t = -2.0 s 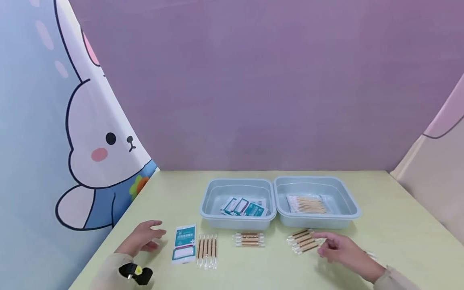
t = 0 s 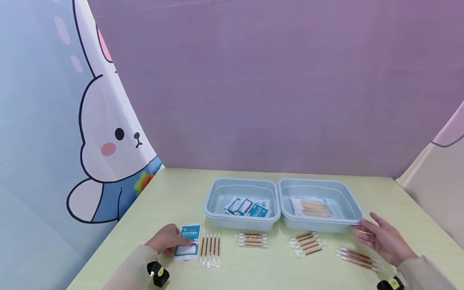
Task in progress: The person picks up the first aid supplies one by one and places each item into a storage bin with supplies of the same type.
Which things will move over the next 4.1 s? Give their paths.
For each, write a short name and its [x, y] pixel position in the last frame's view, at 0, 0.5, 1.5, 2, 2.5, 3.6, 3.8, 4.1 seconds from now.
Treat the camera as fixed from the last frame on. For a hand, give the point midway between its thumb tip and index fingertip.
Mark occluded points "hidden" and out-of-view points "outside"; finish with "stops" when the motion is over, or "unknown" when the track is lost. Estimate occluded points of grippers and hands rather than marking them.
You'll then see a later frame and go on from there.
teal and white sachet: [188, 242] [189, 242] [197, 238] [203, 237] [224, 213] [231, 192] [232, 192] [235, 196]
left hand: [183, 242] [184, 243] [193, 236] [200, 233] [220, 209] [227, 183] [228, 185] [231, 187]

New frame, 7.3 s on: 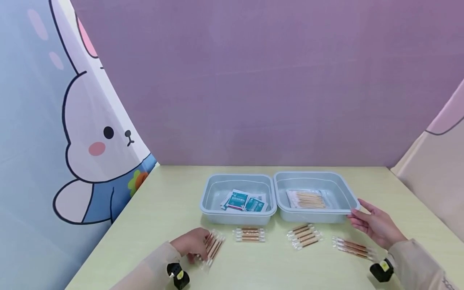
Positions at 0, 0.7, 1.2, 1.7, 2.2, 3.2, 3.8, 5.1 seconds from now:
wide strip of brown iodine swabs: [211, 248] [214, 247] [219, 245] [227, 239] [242, 227] [260, 224] [269, 204] [285, 191]
left hand: [204, 254] [211, 251] [217, 251] [225, 243] [239, 228] [256, 221] [265, 206] [280, 191]

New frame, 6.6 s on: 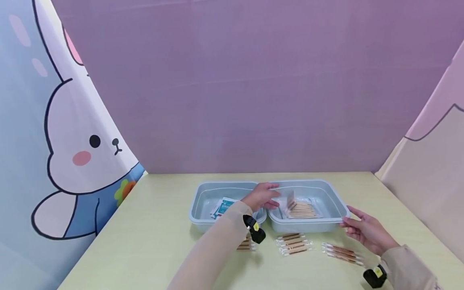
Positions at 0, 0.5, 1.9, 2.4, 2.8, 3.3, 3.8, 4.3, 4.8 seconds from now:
left hand: [280, 191] [268, 187] [186, 209] [191, 213] [193, 215] stops
right hand: [344, 212] [345, 212] [355, 241] [350, 247] [344, 249] [344, 256] [345, 258] [348, 257] [343, 252]

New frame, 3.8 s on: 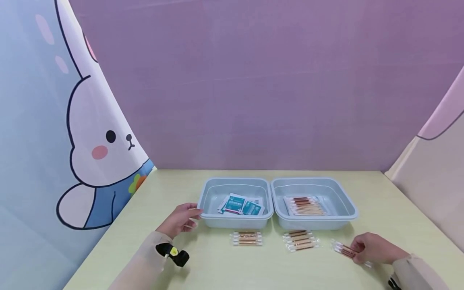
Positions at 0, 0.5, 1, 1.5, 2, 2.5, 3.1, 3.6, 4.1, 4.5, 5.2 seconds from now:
narrow strip of brown iodine swabs: [352, 254] [353, 253] [351, 247] [339, 235] [333, 223] [328, 212] [323, 202] [321, 196] [315, 195] [309, 192] [301, 196]
right hand: [353, 258] [355, 256] [350, 251] [337, 235] [330, 225] [325, 215] [321, 204] [319, 198] [315, 196] [308, 194] [304, 195]

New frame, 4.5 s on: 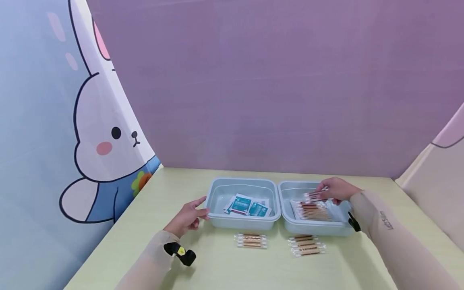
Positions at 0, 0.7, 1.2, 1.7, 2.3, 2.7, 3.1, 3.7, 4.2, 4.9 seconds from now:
narrow strip of brown iodine swabs: [317, 195] [309, 198] [317, 209] stops
right hand: [316, 197] [311, 198] [317, 194] [304, 202] [294, 224] [278, 228] [262, 236] [259, 241] [259, 241] [261, 250]

